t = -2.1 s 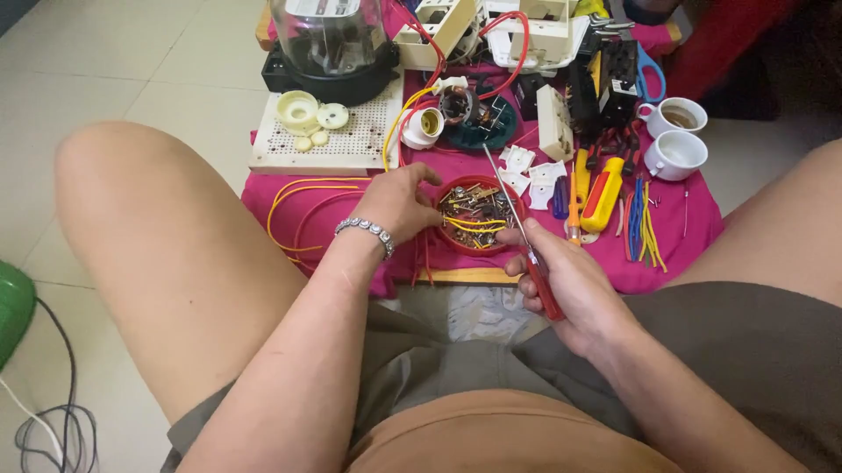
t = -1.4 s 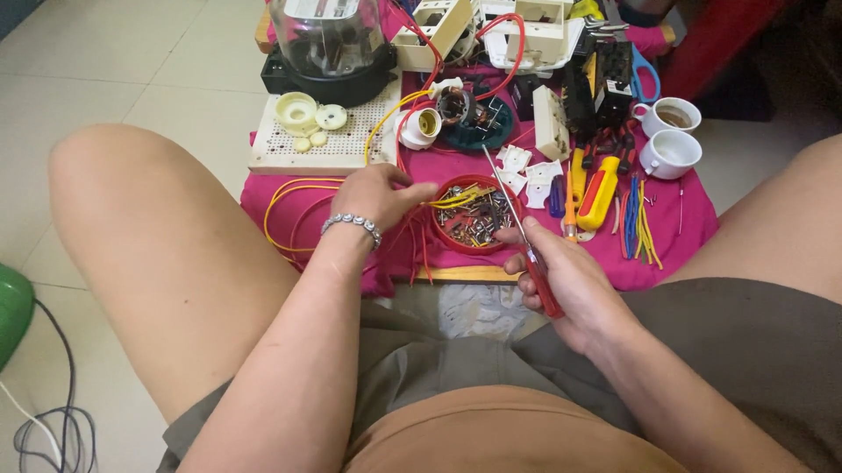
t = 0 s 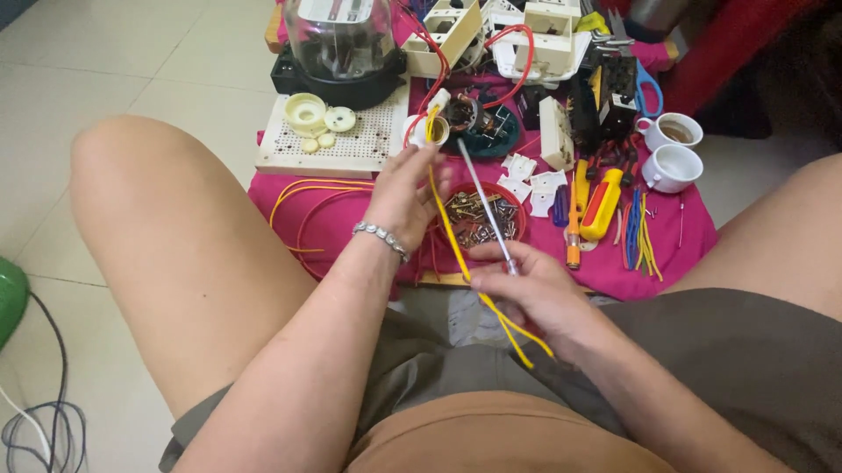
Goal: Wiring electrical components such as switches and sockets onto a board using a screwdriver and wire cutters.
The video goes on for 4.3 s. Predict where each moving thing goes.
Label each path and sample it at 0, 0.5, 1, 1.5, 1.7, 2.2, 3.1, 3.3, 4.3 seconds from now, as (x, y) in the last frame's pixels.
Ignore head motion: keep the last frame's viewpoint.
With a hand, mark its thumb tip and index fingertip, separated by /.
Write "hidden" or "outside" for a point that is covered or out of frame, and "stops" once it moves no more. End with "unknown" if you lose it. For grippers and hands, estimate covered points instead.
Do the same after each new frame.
long red-handled screwdriver: (507, 256) (490, 272) (490, 274) (506, 253) (509, 252) (506, 243) (499, 244) (500, 245) (501, 256)
yellow twin wire: (460, 256) (449, 262) (449, 277) (450, 283) (452, 285) (453, 294) (452, 301) (452, 306) (439, 306)
white two-pin plug body: (438, 102) (362, 114) (389, 116) (402, 136) (411, 136) (415, 136) (423, 146) (426, 150) (435, 163)
left hand: (431, 143)/(413, 147) (362, 119)/(359, 130) (376, 116)/(376, 111) (398, 140)/(399, 129) (406, 147)/(404, 131) (412, 149)/(406, 131) (424, 162)/(416, 132) (428, 167)/(420, 146) (435, 183)/(432, 160)
right hand: (475, 286)/(479, 257) (485, 309)/(472, 285) (480, 296)/(481, 288) (496, 270)/(487, 257) (499, 269)/(490, 259) (496, 265)/(489, 253) (502, 261)/(497, 238) (505, 259)/(501, 236) (509, 261)/(497, 243)

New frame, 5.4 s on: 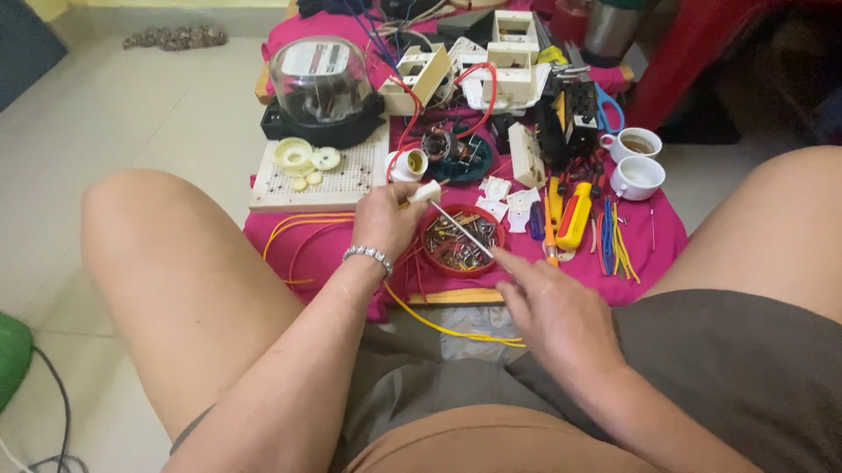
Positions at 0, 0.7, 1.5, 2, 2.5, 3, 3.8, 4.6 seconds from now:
long red-handled screwdriver: (495, 259) (491, 269) (501, 291) (507, 305) (507, 320) stops
white two-pin plug body: (426, 193) (425, 190) (440, 200) (452, 210) (458, 221) stops
left hand: (422, 208)/(417, 189) (420, 208)/(421, 188) (432, 216)/(436, 198) (443, 225)/(450, 207) (449, 235)/(454, 216) (453, 238)/(454, 220) stops
right hand: (506, 289)/(502, 251) (498, 278)/(490, 292) (490, 289)/(489, 287) (487, 286)/(491, 290) (482, 291)/(487, 299) (484, 291)/(488, 298) (486, 277)/(486, 292) (491, 275)/(478, 289)

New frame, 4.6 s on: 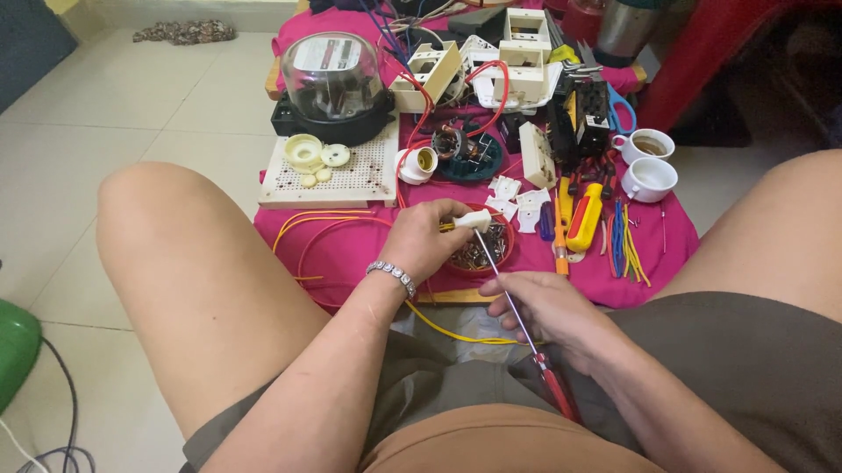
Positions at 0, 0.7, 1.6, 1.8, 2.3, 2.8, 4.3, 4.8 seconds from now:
long red-handled screwdriver: (521, 323) (524, 325) (523, 324) (523, 323) (521, 320) (524, 319) (509, 320) (545, 274)
white two-pin plug body: (475, 221) (476, 219) (477, 220) (477, 219) (467, 215) (449, 189) (427, 173) (409, 169)
left hand: (467, 237)/(468, 216) (468, 237)/(471, 215) (471, 239)/(473, 216) (470, 238)/(472, 216) (461, 227)/(461, 209) (440, 205)/(462, 168) (428, 187)/(416, 161) (409, 177)/(397, 173)
right hand: (502, 277)/(488, 290) (504, 272)/(494, 288) (502, 278)/(498, 291) (501, 278)/(500, 290) (498, 279)/(484, 280) (500, 272)/(489, 268) (501, 319)/(482, 299) (527, 252)/(525, 237)

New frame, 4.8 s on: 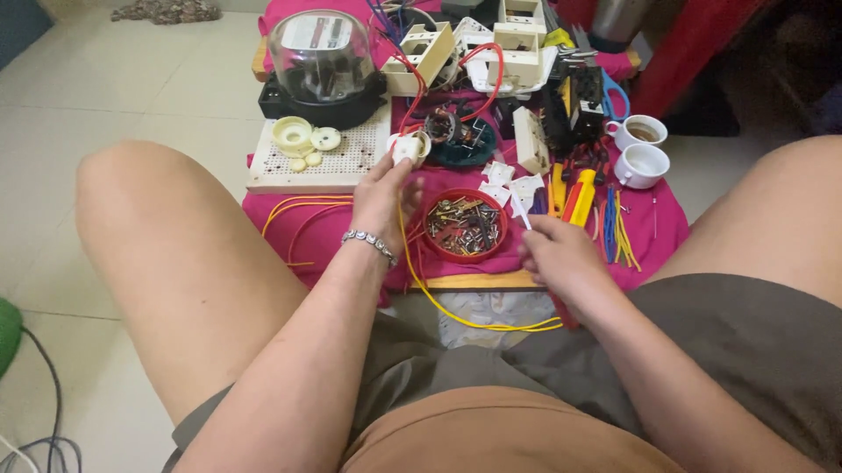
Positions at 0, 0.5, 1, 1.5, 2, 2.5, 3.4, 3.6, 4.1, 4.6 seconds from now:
long red-handled screwdriver: (542, 256) (503, 176) stops
orange tester screwdriver: (551, 201) (553, 216) (543, 185) (469, 210) (490, 231) (495, 228) (525, 232) (526, 233) (553, 204) hidden
yellow twin wire: (437, 306) (439, 312) (437, 311) (436, 316) (437, 318) (442, 323) (440, 321) (440, 322) (440, 315) (446, 322)
white two-pin plug body: (407, 150) (419, 163) (434, 163) (445, 171) (460, 183) (462, 188) (461, 186) (457, 181) (436, 162) (483, 194)
left hand: (406, 158)/(394, 154) (425, 179)/(410, 161) (437, 174)/(422, 164) (445, 186)/(433, 173) (456, 198)/(454, 181) (458, 200)/(457, 185) (457, 192)/(449, 192) (453, 185)/(443, 186) (432, 169)/(424, 168) (484, 209)/(483, 183)
right hand: (524, 235)/(522, 221) (554, 207)/(551, 194) (549, 181)/(544, 165) (464, 206)/(457, 193) (473, 209)/(471, 201) (475, 201)/(464, 209) (508, 201)/(500, 201) (506, 202)/(499, 202) (545, 204)/(533, 169) (486, 181)/(489, 182)

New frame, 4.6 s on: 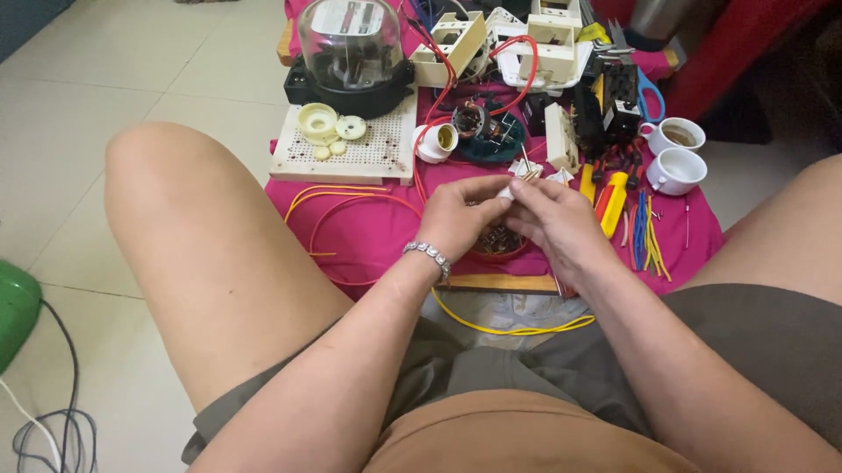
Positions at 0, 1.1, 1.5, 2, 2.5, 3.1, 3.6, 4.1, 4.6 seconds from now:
orange tester screwdriver: hidden hidden (578, 228) (583, 224) (479, 223) (466, 224) (517, 193) (535, 210) (581, 197)
yellow twin wire: (463, 322) (455, 312) (455, 308) (454, 313) (446, 319) stops
white two-pin plug body: (507, 193) (450, 162) (436, 159) (439, 170) (440, 182) hidden hidden hidden hidden
white plug cover half: (512, 191) (583, 167) stops
left hand: (508, 208)/(507, 181) (449, 171)/(438, 159) (446, 160)/(431, 153) (442, 158)/(446, 151) (437, 144)/(453, 155) (426, 156)/(432, 171) (421, 164)/(428, 172) (453, 161)/(450, 160) (423, 143)/(453, 161)
right hand: (512, 180)/(513, 181) (543, 222)/(545, 209) (599, 196)/(595, 196) (576, 206)/(580, 203) (468, 217)/(452, 187) (458, 225)/(436, 198) (507, 187)/(497, 157) (521, 206)/(503, 178) (573, 197)/(583, 162)

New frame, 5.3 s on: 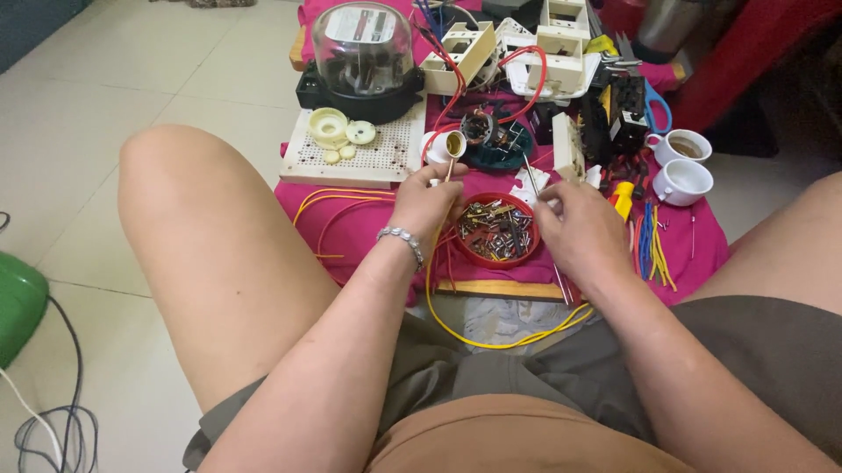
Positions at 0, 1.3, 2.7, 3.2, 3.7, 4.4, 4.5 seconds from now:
long red-handled screwdriver: (550, 242) (550, 242) (547, 243) (594, 233) (554, 239) stops
yellow twin wire: (442, 325) (451, 324) (443, 325) (449, 307) (443, 303) stops
white two-pin plug body: hidden (471, 212) (542, 155) stops
left hand: (461, 187)/(464, 168) (470, 167)/(483, 176) (473, 187)/(468, 167) (458, 158)/(455, 158) (445, 157)/(446, 157) (445, 160)/(446, 163) (445, 160)/(447, 164)
right hand: (539, 212)/(541, 203) (474, 220)/(477, 209) (548, 252)/(558, 248) (571, 217)/(563, 210) (575, 248)/(555, 232) (567, 245)/(544, 240) (565, 245)/(542, 240)

